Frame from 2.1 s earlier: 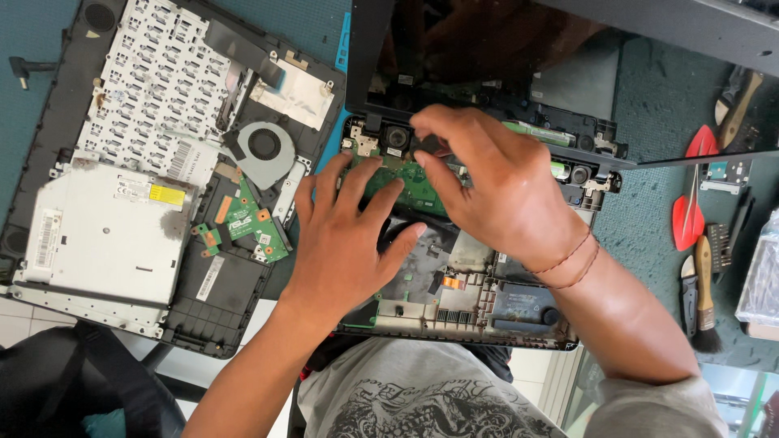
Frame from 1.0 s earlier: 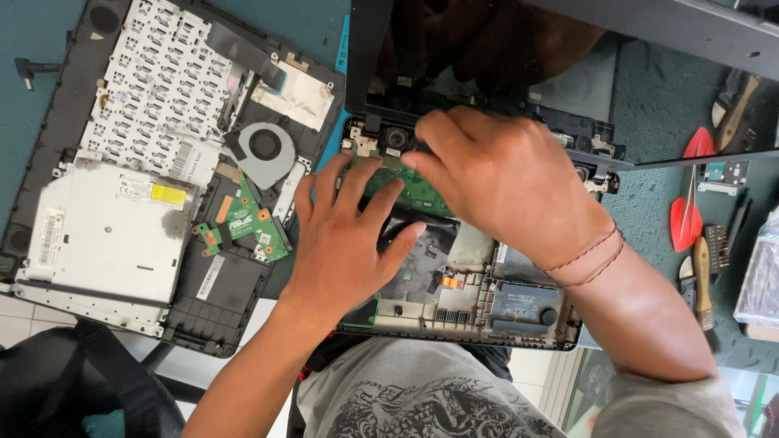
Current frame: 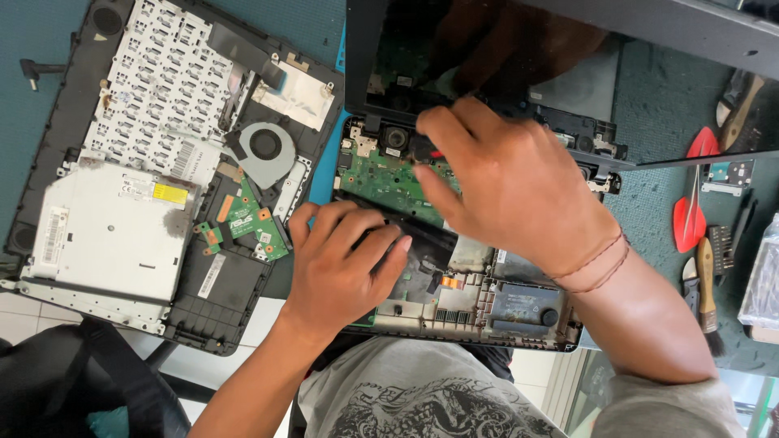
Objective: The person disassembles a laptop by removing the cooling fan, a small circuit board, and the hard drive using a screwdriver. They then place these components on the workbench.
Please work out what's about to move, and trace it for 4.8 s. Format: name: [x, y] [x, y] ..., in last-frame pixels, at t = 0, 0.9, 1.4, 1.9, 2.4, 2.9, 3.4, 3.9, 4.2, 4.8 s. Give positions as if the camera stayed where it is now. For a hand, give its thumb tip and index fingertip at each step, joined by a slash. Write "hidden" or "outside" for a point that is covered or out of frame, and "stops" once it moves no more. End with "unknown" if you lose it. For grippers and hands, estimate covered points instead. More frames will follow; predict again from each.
black and red screwdriver: [433, 153] [463, 148] [529, 194] [545, 238] [562, 264] [642, 255] [634, 256] [647, 254] stops
black plastic insulating sheet: [411, 258] [413, 261] [415, 229] [420, 212] [430, 224] [442, 249] [442, 248] [436, 251] stops
left hand: [408, 236]/[397, 237] [407, 218]/[402, 224] [435, 228]/[421, 193] [474, 256]/[474, 246] [507, 270]/[498, 264] [438, 202]/[427, 165] [440, 193]/[435, 157] [437, 202]/[430, 161] [438, 195]/[432, 146] [430, 190]/[418, 173]
right hand: [426, 168]/[434, 135] [450, 143]/[447, 129] [532, 174]/[558, 156] [535, 234]/[552, 221] [549, 269]/[565, 259] [637, 254]/[650, 277] [635, 249]/[639, 268] [459, 260]/[459, 237] [455, 250]/[448, 234] [455, 245]/[451, 236]

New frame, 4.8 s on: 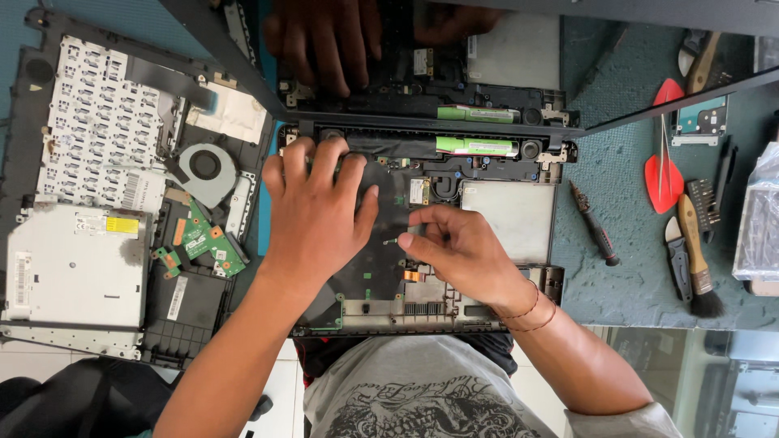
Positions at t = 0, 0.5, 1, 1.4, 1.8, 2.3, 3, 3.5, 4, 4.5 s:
black plastic insulating sheet: [371, 246] [366, 246] [362, 246] [365, 245] [361, 253] [361, 255] [355, 263] [349, 265] [345, 260] [344, 261]
left hand: [370, 187]/[353, 172] [363, 179]/[350, 146] [365, 182]/[338, 158] [366, 186]/[360, 164] [362, 188]/[343, 212] [348, 201]/[344, 175] [344, 205]/[341, 177] stops
right hand: [404, 238]/[406, 229] [399, 234]/[409, 227] [397, 194]/[405, 167] [403, 199]/[405, 197] [393, 162]/[393, 143] [396, 147]/[390, 150] [379, 152]/[351, 143] [378, 148]/[349, 147] [376, 160]/[354, 150] [385, 147]/[357, 142]

